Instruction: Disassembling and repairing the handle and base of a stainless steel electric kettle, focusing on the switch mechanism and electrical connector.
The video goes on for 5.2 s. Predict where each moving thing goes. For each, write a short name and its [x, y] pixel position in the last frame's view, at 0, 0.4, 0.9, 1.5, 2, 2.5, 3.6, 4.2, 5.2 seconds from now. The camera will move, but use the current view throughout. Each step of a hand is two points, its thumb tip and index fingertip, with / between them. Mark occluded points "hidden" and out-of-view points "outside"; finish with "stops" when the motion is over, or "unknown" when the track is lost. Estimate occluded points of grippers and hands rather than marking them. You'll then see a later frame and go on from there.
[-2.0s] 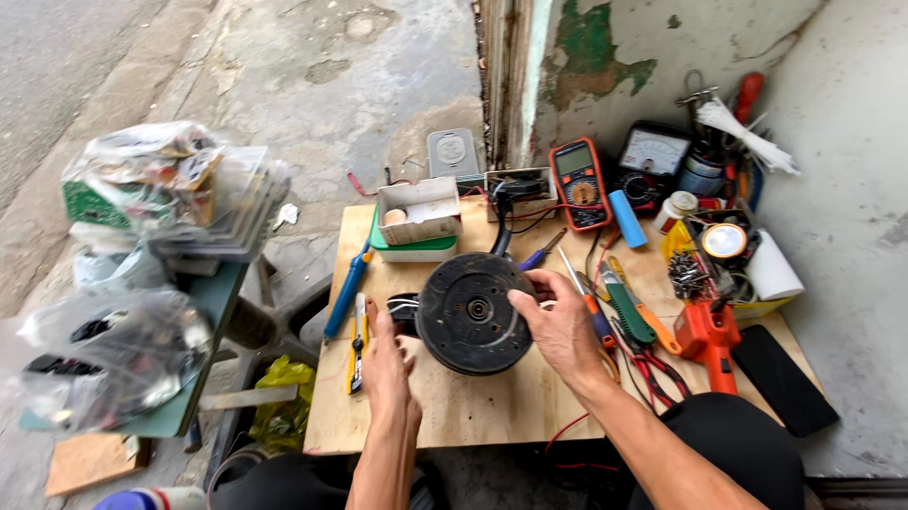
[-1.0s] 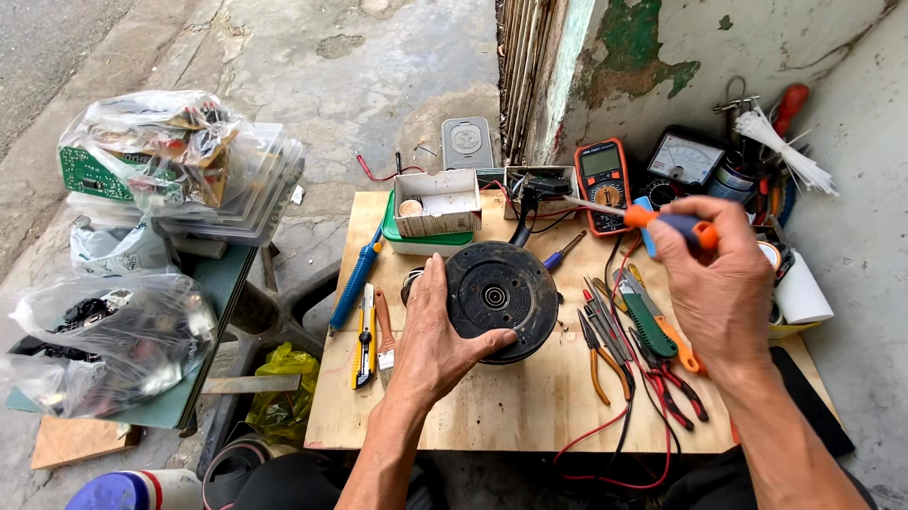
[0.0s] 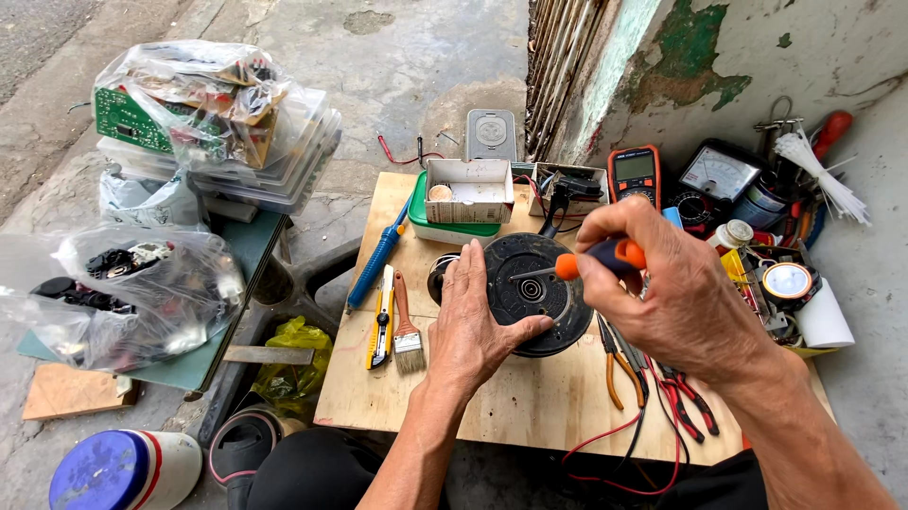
orange and dark blue screwdriver: [572, 265] [564, 283] [562, 253] [566, 243] [552, 248] [559, 222] [558, 231] [548, 241] [557, 224]
left hand: [547, 323]/[473, 243] [545, 319]/[474, 242] [549, 319]/[477, 240] [556, 318]/[518, 237] [563, 314]/[507, 220] [536, 280]/[523, 266] [535, 265]/[519, 271] [537, 262]/[519, 272] [552, 302]/[496, 229]
right hand: [585, 259]/[590, 243] [586, 297]/[581, 277] [576, 254]/[571, 236] [547, 212]/[568, 200] [543, 233]/[544, 209] [531, 188]/[594, 173] [562, 217]/[545, 222] [530, 222]/[553, 193] [567, 209]/[555, 193]

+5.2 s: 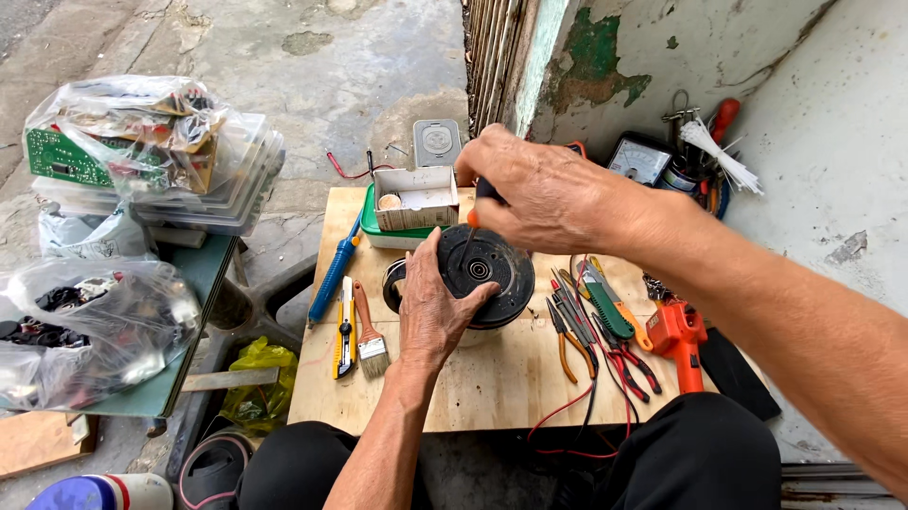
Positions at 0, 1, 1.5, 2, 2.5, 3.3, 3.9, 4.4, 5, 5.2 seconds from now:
orange and dark blue screwdriver: [475, 215] [473, 217] [477, 207] [469, 217] [487, 229] [520, 342] stops
left hand: [494, 289]/[437, 228] [485, 284]/[451, 247] [486, 282]/[457, 259] [484, 283]/[457, 264] [478, 282]/[456, 267] [505, 275]/[497, 277] [503, 241]/[502, 228] [475, 262]/[458, 227] stops
right hand: [483, 202]/[474, 189] [497, 210]/[465, 193] [465, 170]/[472, 177] [449, 175]/[457, 202] [507, 221]/[490, 221] [540, 319]/[535, 308] [543, 244]/[536, 231] [528, 308]/[526, 310] [654, 278]/[641, 276] [652, 276]/[641, 275]

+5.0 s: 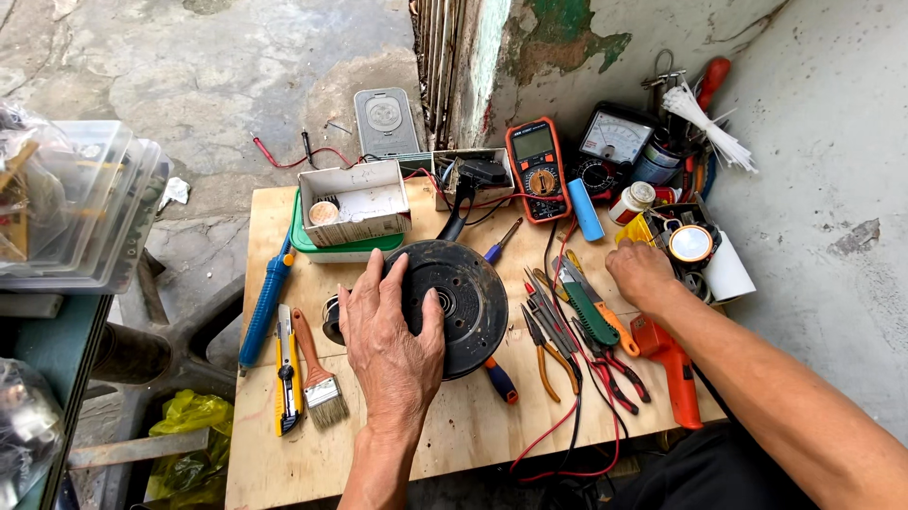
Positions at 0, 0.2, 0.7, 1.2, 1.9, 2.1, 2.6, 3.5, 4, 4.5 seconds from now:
electric kettle with round black base: [441, 307] [441, 308] [441, 308] [439, 309] [440, 311] [439, 309] [440, 312] [438, 310] [438, 317] [433, 328]
left hand: [429, 295]/[405, 258] [429, 297]/[404, 259] [429, 294]/[405, 259] [429, 297]/[404, 261] [428, 298]/[403, 263] [427, 298]/[404, 261] [428, 299]/[403, 263] [424, 297]/[402, 263] [378, 306]/[360, 259] [350, 330]/[343, 297]
right hand: [636, 271]/[621, 268] [634, 270]/[622, 267] [508, 325]/[500, 326] [570, 354]/[554, 343] [549, 320]/[541, 320] [549, 316]/[541, 317] [532, 342]/[523, 335] [636, 262]/[614, 265] [537, 296]/[544, 279] [471, 292]/[481, 275]

